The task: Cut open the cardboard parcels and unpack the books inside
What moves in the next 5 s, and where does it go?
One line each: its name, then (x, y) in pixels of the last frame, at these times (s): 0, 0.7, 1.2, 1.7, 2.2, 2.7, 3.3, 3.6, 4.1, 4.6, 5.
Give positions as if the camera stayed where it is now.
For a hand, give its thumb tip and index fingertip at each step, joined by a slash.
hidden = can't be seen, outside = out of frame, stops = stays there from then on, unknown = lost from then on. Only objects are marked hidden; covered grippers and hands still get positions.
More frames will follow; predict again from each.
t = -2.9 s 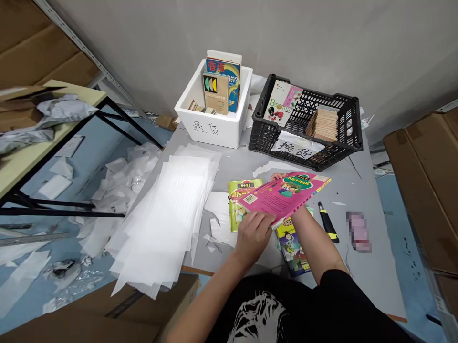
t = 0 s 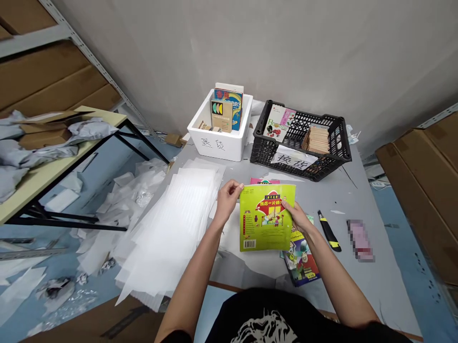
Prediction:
lime-green children's book: (267, 217) (264, 216) (271, 202) (273, 204) (273, 201) (263, 189) (265, 199) (264, 199) (264, 199) (240, 211) (240, 210)
yellow and blue cartoon book: (302, 257) (302, 257) (302, 257) (302, 257) (302, 257) (302, 257) (302, 257) (302, 257) (302, 257) (300, 248) (301, 248)
left hand: (244, 185)/(239, 194) (244, 177)/(240, 183) (247, 205)/(253, 222) (252, 206)/(258, 218) (254, 210)/(255, 219) (254, 208)/(258, 204) (268, 224)/(273, 219) (253, 202)/(251, 198) (252, 201)/(249, 198) (230, 211)/(226, 205) (282, 236)/(280, 235)
right hand: (281, 201)/(276, 201) (273, 196)/(270, 195) (282, 193)/(274, 193) stops

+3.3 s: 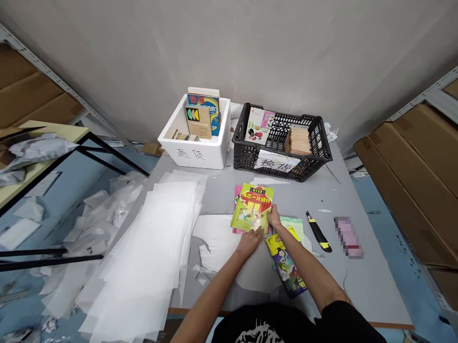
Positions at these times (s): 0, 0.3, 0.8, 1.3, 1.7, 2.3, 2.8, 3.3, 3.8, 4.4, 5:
lime-green children's book: (253, 208) (252, 207) (252, 208) (228, 223) stops
yellow and blue cartoon book: (288, 262) (288, 262) (288, 262) (292, 258) (294, 258) (313, 236) (318, 227) (316, 230) (310, 220) (289, 207) (306, 207)
left hand: (258, 235)/(263, 228) (240, 213)/(238, 208) (239, 211)/(236, 209) (216, 227)/(212, 220) (274, 246)/(271, 244) (287, 226)/(288, 222) (285, 212)/(286, 213) (277, 202)/(281, 207) (283, 216)/(284, 220) (265, 208)/(266, 213) (294, 226)/(291, 221)
right hand: (264, 208)/(264, 204) (262, 203)/(263, 201) (259, 205)/(261, 204) (289, 237)/(293, 226) (287, 255)/(289, 248) (318, 229)/(311, 226) (317, 227)/(311, 223) (311, 217)/(307, 216) (310, 196)/(305, 201) (304, 219)/(300, 226) (299, 217)/(292, 212)

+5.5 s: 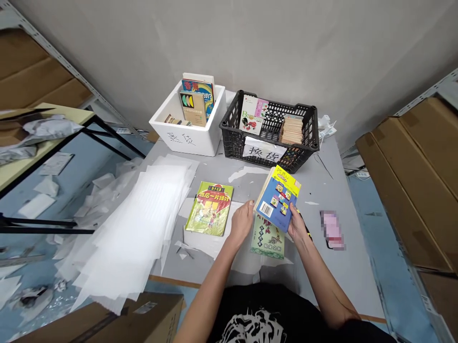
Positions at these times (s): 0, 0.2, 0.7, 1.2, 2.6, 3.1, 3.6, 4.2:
pale green paperback book: (268, 238) (268, 238) (268, 238) (268, 238) (250, 224) (266, 222) (273, 232) (281, 208)
left hand: (250, 202)/(254, 204) (254, 202)/(259, 211) (270, 216)/(268, 206) (258, 214)/(260, 218) (228, 226)/(227, 221) (248, 222)/(246, 212) (269, 212)/(269, 195) (269, 231)/(268, 216)
right hand: (289, 202)/(286, 200) (287, 203)/(283, 201) (283, 205)/(277, 204) (287, 199)/(285, 200) (280, 203)/(270, 202) (286, 212)/(282, 208) (293, 202)/(281, 203) (298, 193)/(281, 194)

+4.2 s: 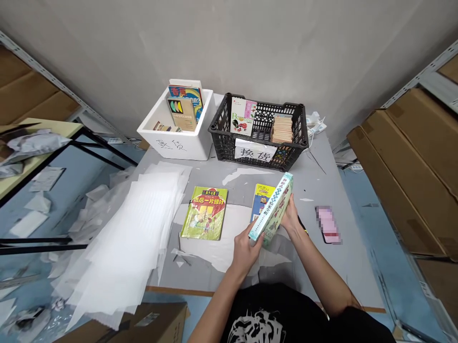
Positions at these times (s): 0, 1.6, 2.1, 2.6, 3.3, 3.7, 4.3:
yellow and blue cartoon book: (263, 198) hidden hidden (262, 189) (250, 202) (247, 201) (248, 97)
pale green paperback book: (273, 209) (269, 201) (268, 203) (273, 187) (254, 171) (247, 185) (244, 23)
left hand: (262, 233)/(260, 217) (258, 209)/(252, 203) unknown
right hand: (290, 192)/(274, 194) (272, 209)/(278, 202) (267, 209)/(278, 204) (270, 195)/(270, 190) (260, 201)/(261, 191) (257, 206)/(256, 197) (260, 90)/(260, 78)

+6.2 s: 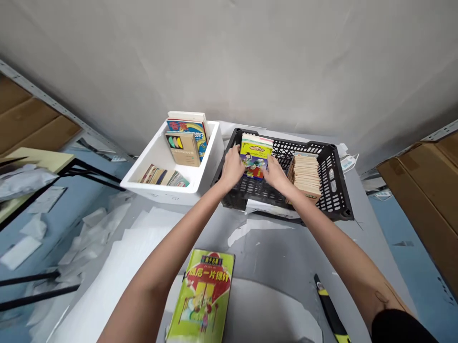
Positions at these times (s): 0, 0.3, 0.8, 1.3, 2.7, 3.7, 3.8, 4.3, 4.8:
lime-green children's book: (203, 297) (210, 298) (213, 293) (206, 302) (151, 126) (157, 120) (155, 121) (142, 140) (171, 153)
white foam box: (174, 167) (174, 167) (174, 167) (174, 167) (158, 183) (141, 182) stops
tan book with colorful fan shapes: (183, 149) (183, 149) (183, 149) (183, 149) (183, 149) (180, 165) (177, 166) (147, 185) (157, 175)
left hand: (239, 161)/(240, 150) (190, 280)/(191, 267) (193, 294)/(187, 290) (182, 305)/(187, 297) (165, 210)/(167, 205) (173, 157)/(178, 152) (169, 160)/(174, 158) (132, 174)/(134, 180) (145, 163)/(148, 167)

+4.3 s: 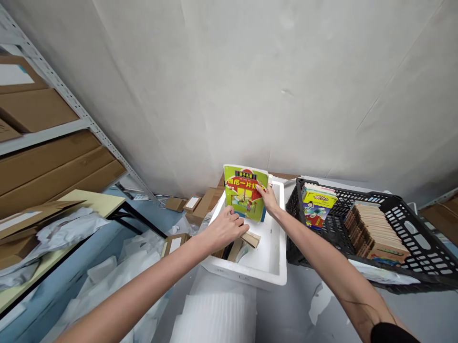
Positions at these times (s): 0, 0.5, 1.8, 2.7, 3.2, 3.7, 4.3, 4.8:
lime-green children's book: (245, 191) (250, 201) (251, 200) (254, 194) stops
white foam box: (247, 234) (247, 234) (247, 234) (247, 234) (246, 232) (247, 216) stops
tan book with colorful fan shapes: (247, 236) (243, 223) (245, 212) (246, 206) stops
left hand: (240, 225)/(240, 232) (236, 212)/(237, 216) (245, 203)/(246, 202) (249, 227)/(251, 223) (248, 273)/(247, 265) (256, 248)/(255, 242) outside outside
right hand: (256, 185)/(255, 181) (256, 195)/(257, 192) (266, 196)/(265, 193) (248, 251)/(252, 242) (266, 274)/(261, 266) (275, 248)/(269, 242) outside outside

